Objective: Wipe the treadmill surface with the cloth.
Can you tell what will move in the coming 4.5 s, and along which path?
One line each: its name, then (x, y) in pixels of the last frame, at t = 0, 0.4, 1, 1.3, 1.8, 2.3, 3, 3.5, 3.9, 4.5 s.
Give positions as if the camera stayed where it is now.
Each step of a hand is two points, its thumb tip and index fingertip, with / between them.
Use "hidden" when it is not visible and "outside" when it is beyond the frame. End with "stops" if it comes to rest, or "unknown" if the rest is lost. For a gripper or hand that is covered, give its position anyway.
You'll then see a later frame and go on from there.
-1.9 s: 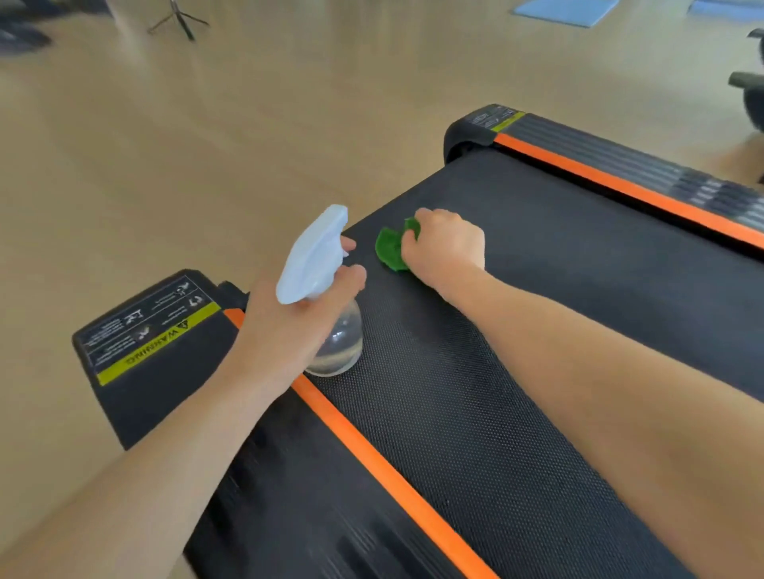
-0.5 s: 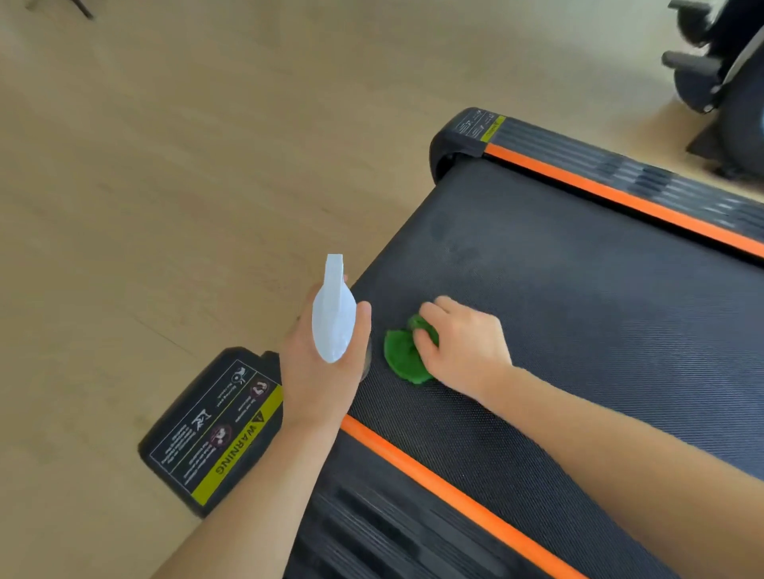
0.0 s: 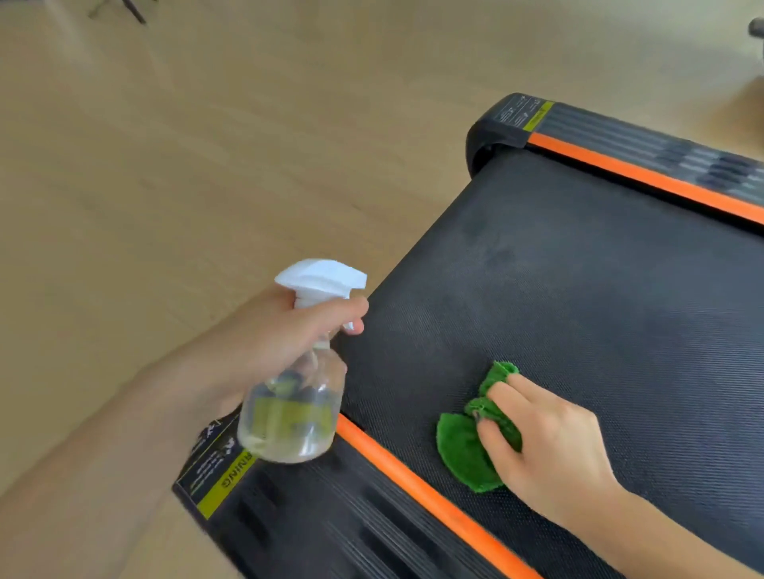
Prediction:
clear spray bottle with white nozzle: (302, 370) (302, 377) (314, 334) (299, 330) (320, 332) (301, 326) (309, 324) (354, 328) (367, 328) (386, 326)
green cloth: (477, 432) (474, 430) (361, 279) (440, 441) (415, 389) (368, 367) (375, 392) (473, 470) (448, 268) (495, 266)
left hand: (365, 305)/(355, 333) (360, 319)/(350, 354) (338, 280)/(339, 307) (315, 273)/(322, 290) (345, 280)/(345, 303) (319, 268)/(324, 282) (324, 269)/(325, 283) (375, 278)/(377, 300) (391, 284)/(390, 311) (429, 282)/(397, 320)
right hand: (484, 410)/(494, 417) (480, 410)/(491, 416) (363, 255)/(373, 261) (436, 433)/(455, 435) (419, 373)/(433, 374) (366, 342)/(377, 338) (366, 372)/(370, 361) (465, 452)/(480, 448) (462, 252)/(469, 253) (514, 247)/(525, 256)

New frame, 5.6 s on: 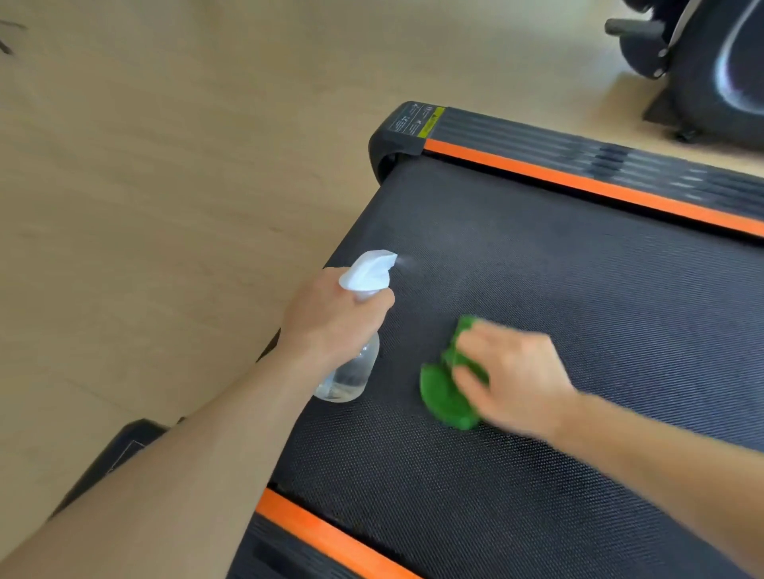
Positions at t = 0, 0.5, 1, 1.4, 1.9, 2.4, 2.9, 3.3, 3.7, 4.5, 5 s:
clear spray bottle with white nozzle: (356, 328) (337, 328) (330, 329) (329, 331) (331, 331) (309, 317) (305, 272) (310, 221) (312, 202) (294, 196) (291, 186)
green cloth: (454, 377) (445, 421) (391, 270) (465, 364) (434, 465) (349, 258) (354, 252) (359, 248) (355, 246) (384, 193) (314, 267)
left hand: (379, 290)/(361, 313) (363, 283)/(340, 314) (345, 280)/(353, 305) (342, 280)/(350, 298) (342, 282)/(354, 299) (328, 268)/(333, 287) (328, 240)/(332, 257) (344, 193)/(342, 209) (357, 175)/(350, 199) (328, 158)/(327, 185) (324, 149)/(329, 179)
right hand: (453, 359)/(469, 362) (447, 408)/(466, 411) (402, 253)/(414, 259) (468, 339)/(480, 343) (432, 456)/(456, 459) (360, 237)/(371, 244) (359, 241)/(370, 250) (364, 237)/(376, 250) (361, 230)/(375, 250) (397, 176)/(409, 186) (324, 258)/(330, 272)

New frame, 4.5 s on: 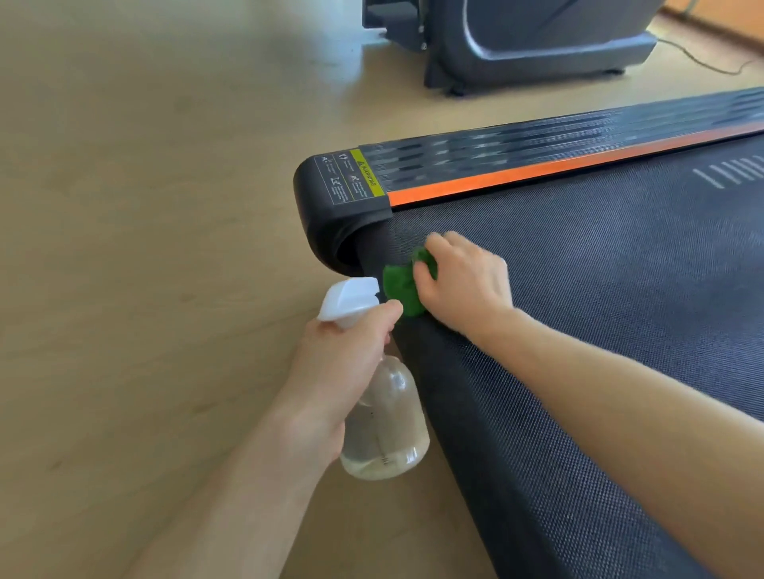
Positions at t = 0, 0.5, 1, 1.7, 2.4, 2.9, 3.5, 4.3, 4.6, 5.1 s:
clear spray bottle with white nozzle: (372, 382) (363, 372) (365, 368) (405, 368) (523, 431) (601, 575) (571, 546) outside (428, 462) (423, 394)
green cloth: (408, 284) (493, 452) (424, 257) (467, 261) (565, 330) outside outside outside outside (486, 345)
left hand: (400, 301)/(393, 331) (397, 293)/(394, 322) (422, 284)/(406, 312) (451, 309)/(439, 324) (601, 364)/(580, 387) (762, 551)/(674, 547) (717, 500)/(655, 517) outside (557, 413)/(512, 431) (480, 310)/(465, 339)
right hand: (418, 257)/(434, 260) (495, 429)/(522, 441) (437, 242)/(450, 250) (484, 243)/(497, 252) (587, 313)/(601, 327) outside outside outside outside (495, 325)/(514, 337)

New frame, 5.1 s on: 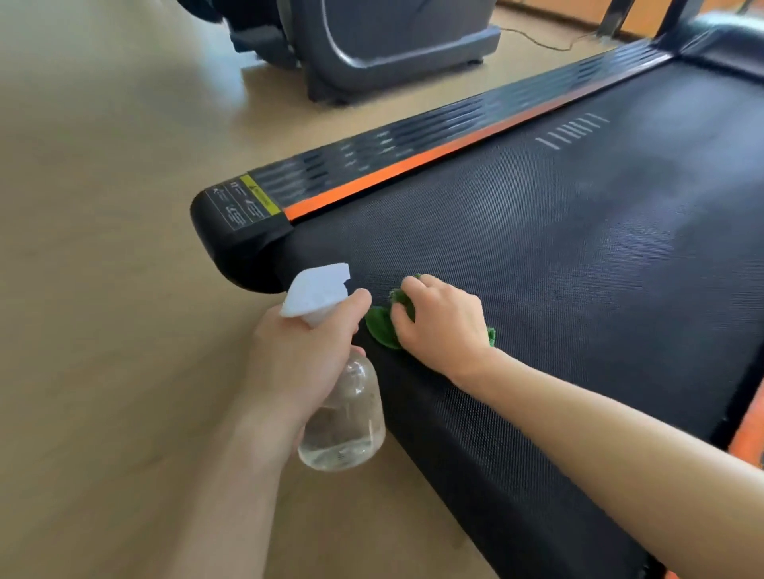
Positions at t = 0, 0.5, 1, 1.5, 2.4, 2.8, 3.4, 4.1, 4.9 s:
clear spray bottle with white nozzle: (333, 370) (316, 337) (301, 336) (270, 317) (333, 221) (332, 200) (378, 148) (434, 122) (404, 115)
green cloth: (393, 320) (381, 326) (372, 349) (331, 231) (380, 226) (384, 227) (389, 222) (386, 226) (449, 176)
left hand: (361, 290)/(359, 317) (313, 267)/(324, 296) (304, 270)/(314, 291) (278, 259)/(278, 296) (358, 180)/(358, 197) (367, 178)/(359, 193) (422, 132)/(395, 152) (468, 109)/(457, 118) (428, 96)/(427, 109)
right hand: (396, 301)/(413, 307) (381, 304)/(400, 309) (369, 335)/(389, 338) (337, 214)/(351, 222) (385, 216)/(397, 222) (386, 220)/(398, 227) (389, 205)/(400, 227) (385, 225)/(401, 228) (462, 167)/(464, 180)

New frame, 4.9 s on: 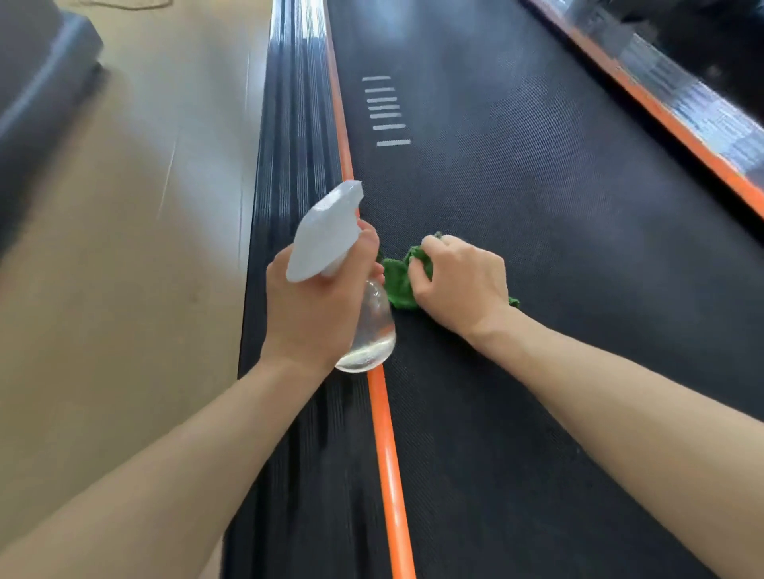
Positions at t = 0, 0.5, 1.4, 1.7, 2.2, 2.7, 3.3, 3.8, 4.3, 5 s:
clear spray bottle with white nozzle: (350, 284) (367, 300) (369, 296) (368, 294) (365, 295) (365, 294) (368, 293) (370, 295) (373, 292) (297, 260)
green cloth: (407, 277) (414, 342) (458, 268) (509, 515) (458, 299) (436, 367) (511, 388) (490, 492) (415, 289) (425, 392)
left hand: (369, 233)/(377, 248) (395, 257)/(387, 249) (396, 259)/(388, 253) (395, 259)/(387, 250) (394, 263)/(386, 248) (393, 260)/(386, 250) (394, 263)/(390, 252) (396, 262)/(393, 250) (400, 257)/(393, 246) (334, 202)/(329, 238)
right hand: (416, 256)/(430, 267) (420, 316)/(436, 324) (475, 249)/(488, 261) (511, 494)/(542, 508) (477, 271)/(488, 282) (443, 340)/(460, 349) (520, 361)/(536, 371) (490, 468)/(516, 475) (425, 264)/(437, 279) (446, 376)/(452, 398)

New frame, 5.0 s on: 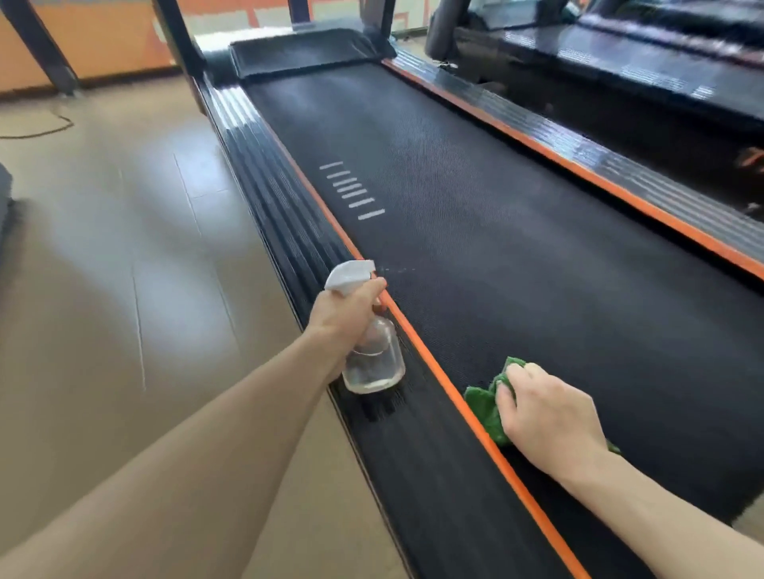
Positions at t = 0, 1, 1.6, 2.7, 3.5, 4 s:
clear spray bottle with white nozzle: (366, 331) (365, 297) (349, 221) (367, 205) stops
green cloth: (493, 404) (435, 318) (408, 281) (437, 209) (420, 211) (445, 243)
left hand: (387, 278)/(386, 306) (380, 254)/(385, 267) (369, 186)/(370, 200) (379, 176)/(384, 185) (383, 186)/(386, 190) (382, 184)/(385, 189)
right hand: (503, 385)/(517, 399) (445, 299)/(455, 310) (400, 299)/(412, 299) (450, 194)/(455, 203) (432, 198)/(438, 207) (453, 226)/(461, 236)

